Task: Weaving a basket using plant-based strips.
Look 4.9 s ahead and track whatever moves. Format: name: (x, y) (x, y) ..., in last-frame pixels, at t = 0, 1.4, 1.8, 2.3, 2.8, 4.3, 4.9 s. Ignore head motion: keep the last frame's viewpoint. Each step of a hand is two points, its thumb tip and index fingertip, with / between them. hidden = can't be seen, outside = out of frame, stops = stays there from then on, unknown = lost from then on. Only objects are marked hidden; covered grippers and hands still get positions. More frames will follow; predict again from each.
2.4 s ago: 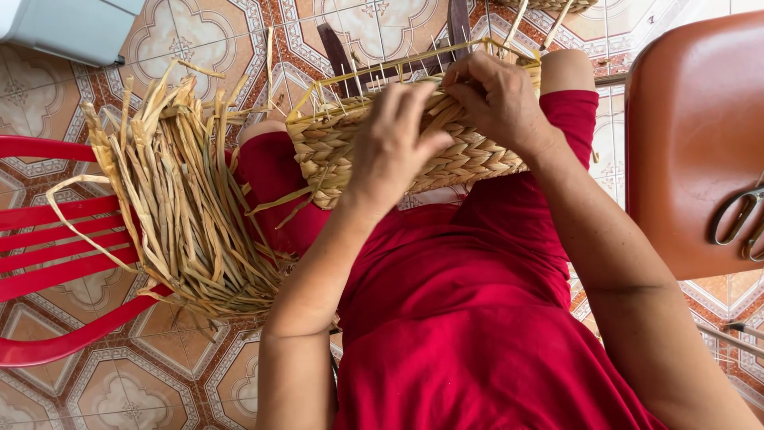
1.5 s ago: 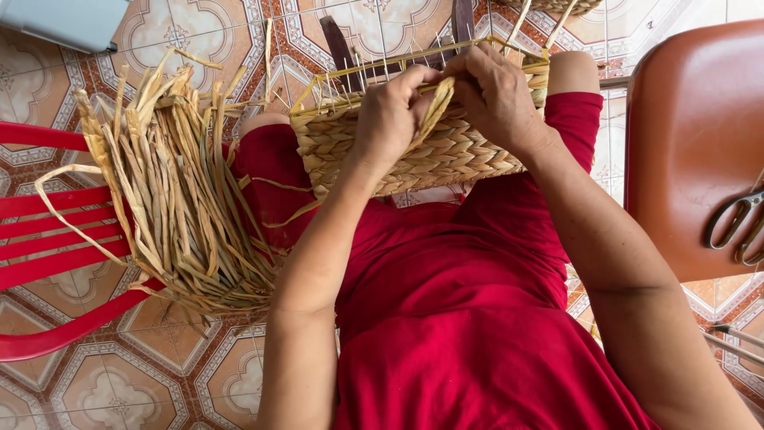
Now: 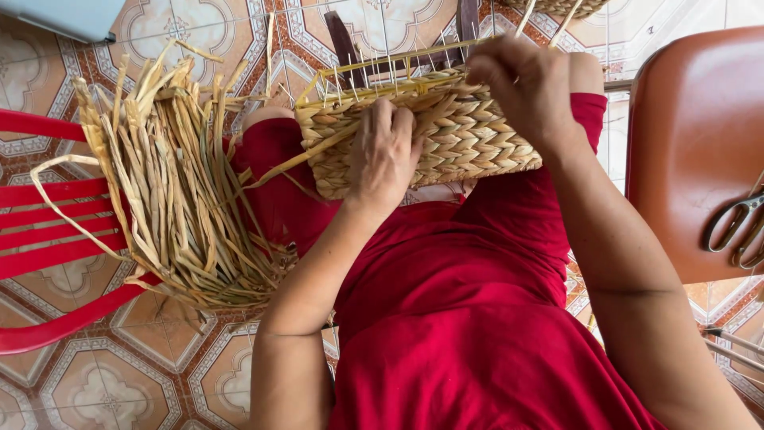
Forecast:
dried plant weaving strip: (328, 143) (432, 140) (435, 132) (308, 198) (310, 192) (359, 177) (359, 177)
left hand: (415, 131)/(404, 115) (438, 87)/(424, 53) (440, 107)/(435, 92) (429, 101)/(434, 92) (427, 91)/(422, 76) (324, 211)/(324, 204) (364, 184)/(359, 169)
right hand: (479, 48)/(480, 53) (455, 103)/(438, 93) (467, 14)/(456, 11) (433, 81)/(426, 87) (431, 76)/(415, 80) (428, 53)/(422, 53) (438, 54)/(431, 53)

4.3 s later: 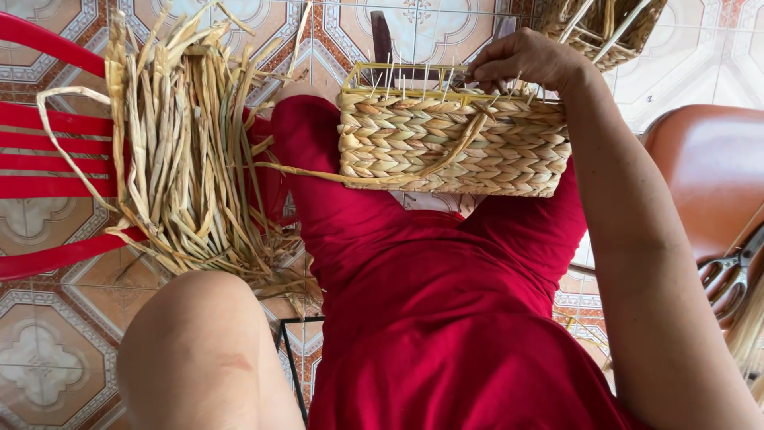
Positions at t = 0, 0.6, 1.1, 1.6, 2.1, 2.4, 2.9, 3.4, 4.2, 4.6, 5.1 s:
woven basket with yellow wire frame: (454, 137) (462, 139) (450, 141) (459, 144) (462, 143) (460, 143) (476, 137) (481, 142) stops
dried plant weaving strip: (418, 174) (418, 174) (418, 174) (418, 174) (418, 174) (418, 174) (440, 117) (419, 120) (452, 107) (426, 47) (396, 115)
left hand: (355, 204)/(358, 197) (435, 186)/(440, 171) (453, 167)/(457, 151) (446, 135)/(457, 111) (452, 125)/(445, 115) (465, 116)/(452, 122) (397, 135)/(398, 140) (349, 113)/(340, 114) (461, 141)/(436, 126) (451, 68)/(471, 38) (469, 132)/(478, 125)
right hand: (476, 76)/(469, 74) (484, 79)/(477, 76) (480, 84)/(479, 78) (472, 90)/(464, 83) (467, 110)/(453, 111) (464, 107)/(455, 105) (527, 47)/(531, 32) (527, 102)/(527, 88) (472, 103)/(477, 99) (482, 102)/(492, 94) (472, 92)/(475, 94)

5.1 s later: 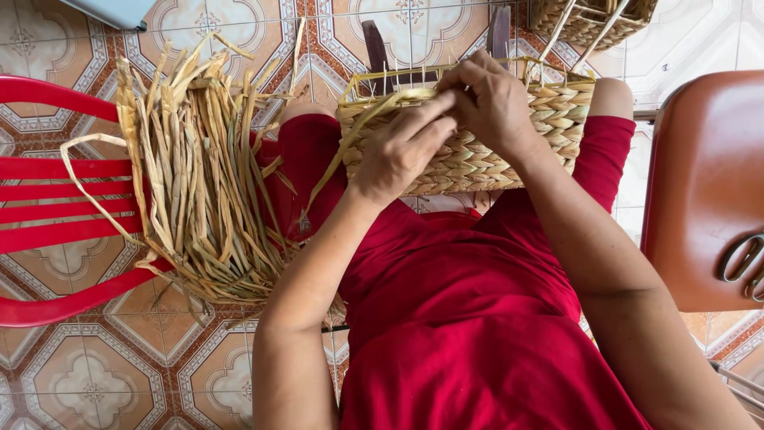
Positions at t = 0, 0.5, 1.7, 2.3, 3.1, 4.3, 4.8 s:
dried plant weaving strip: (368, 117) (338, 152) (404, 120) (397, 119) (353, 130) (345, 76) (301, 135)
left hand: (448, 125)/(454, 116) (415, 144)/(419, 111) (396, 114)/(388, 95) (384, 130)/(382, 127) (408, 124)/(407, 118) (397, 122)/(371, 114) (392, 113)/(390, 114)
right hand: (447, 83)/(451, 85) (448, 83)/(456, 77) (425, 90)/(429, 93) (414, 100)/(414, 95) (404, 90)/(413, 90) (394, 96)/(397, 89) (400, 90)/(402, 86)

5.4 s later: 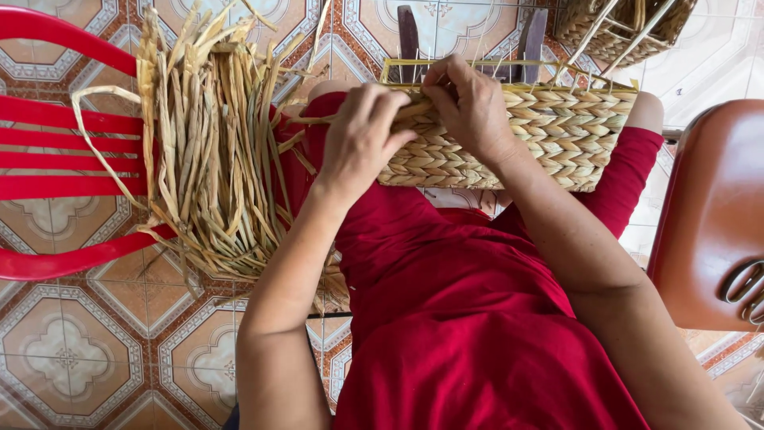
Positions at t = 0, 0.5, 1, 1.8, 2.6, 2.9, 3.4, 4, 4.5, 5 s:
dried plant weaving strip: (406, 112) (381, 89) (361, 86) (380, 90) (385, 111) (361, 89) (388, 120) (370, 88) (381, 115) (372, 102)
left hand: (409, 120)/(393, 101) (388, 105)/(368, 91) (402, 96)/(405, 90) (393, 99)/(372, 68) (382, 120)/(372, 111) (378, 110)/(357, 112) (386, 112)/(379, 105) (384, 93)/(373, 83) (395, 100)/(385, 98) (380, 102)/(374, 96)
right hand: (432, 84)/(438, 78) (406, 93)/(410, 87) (426, 85)/(430, 76) (411, 86)/(409, 78) (395, 114)/(392, 103) (392, 91)/(391, 85) (398, 93)/(399, 84) (412, 112)/(401, 91) (405, 75)/(397, 74) (415, 87)/(396, 85)

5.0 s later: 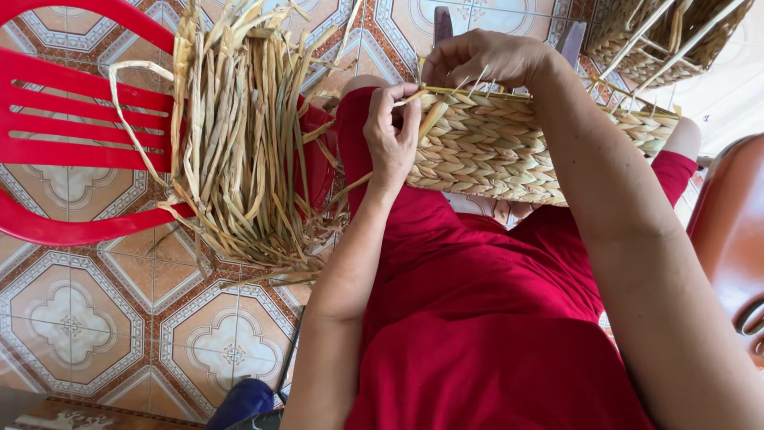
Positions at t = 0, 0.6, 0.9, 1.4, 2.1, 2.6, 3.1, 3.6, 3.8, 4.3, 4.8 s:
woven basket with yellow wire frame: (537, 141) (535, 144) (534, 143) (534, 142) (528, 138) (531, 138) (527, 136) (531, 138) (530, 136) (532, 136) (502, 155)
dried plant weaving strip: (408, 99) (416, 100) (415, 95) (415, 93) (380, 97) (381, 93) (379, 91) (400, 90) (416, 102) (410, 92) (543, 152)
left hand: (418, 100)/(413, 93) (407, 102)/(409, 101) (411, 98)/(410, 95) (414, 92)/(415, 89) (333, 84)/(348, 84) (336, 73)/(343, 81) (329, 82)/(331, 77) (407, 107)/(383, 104) (412, 110)/(397, 112) (413, 92)/(402, 94) (397, 102)/(417, 70)
right hand: (452, 89)/(433, 85) (444, 87)/(433, 82) (441, 91)/(435, 83) (431, 86)/(424, 84) (431, 47)/(431, 51) (461, 59)/(454, 50) (425, 69)/(437, 66) (434, 83)/(429, 65) (434, 85)/(428, 68) (415, 93)/(424, 81) (647, 131)/(660, 114)

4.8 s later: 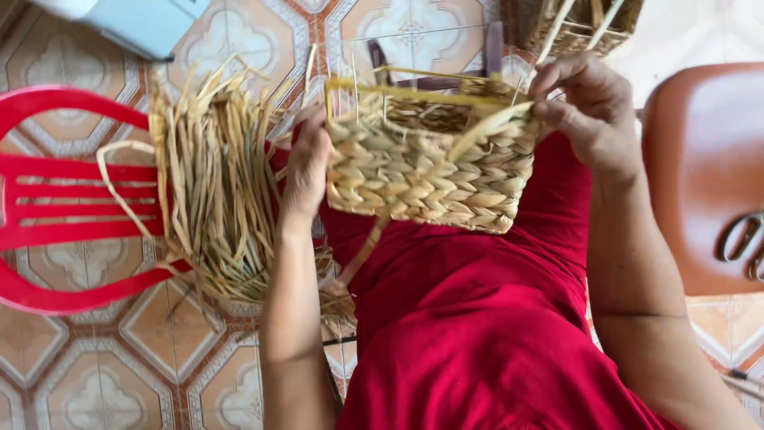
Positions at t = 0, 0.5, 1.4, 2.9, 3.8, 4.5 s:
woven basket with yellow wire frame: (430, 155) (490, 160) (487, 155) (489, 155) (493, 154) (497, 158)
dried plant weaving strip: (466, 143) (523, 201) (543, 194) (529, 137) (535, 144) (539, 177)
left hand: (324, 134)/(342, 103) (430, 163)/(390, 121) (583, 177)/(569, 163) (518, 192)/(514, 174) (534, 172)/(545, 164) (544, 173)/(546, 162)
right hand: (547, 102)/(551, 84) (571, 162)/(574, 140) (584, 146)/(588, 145) (553, 156)/(564, 150) (554, 166)/(561, 153) (583, 122)/(571, 114)

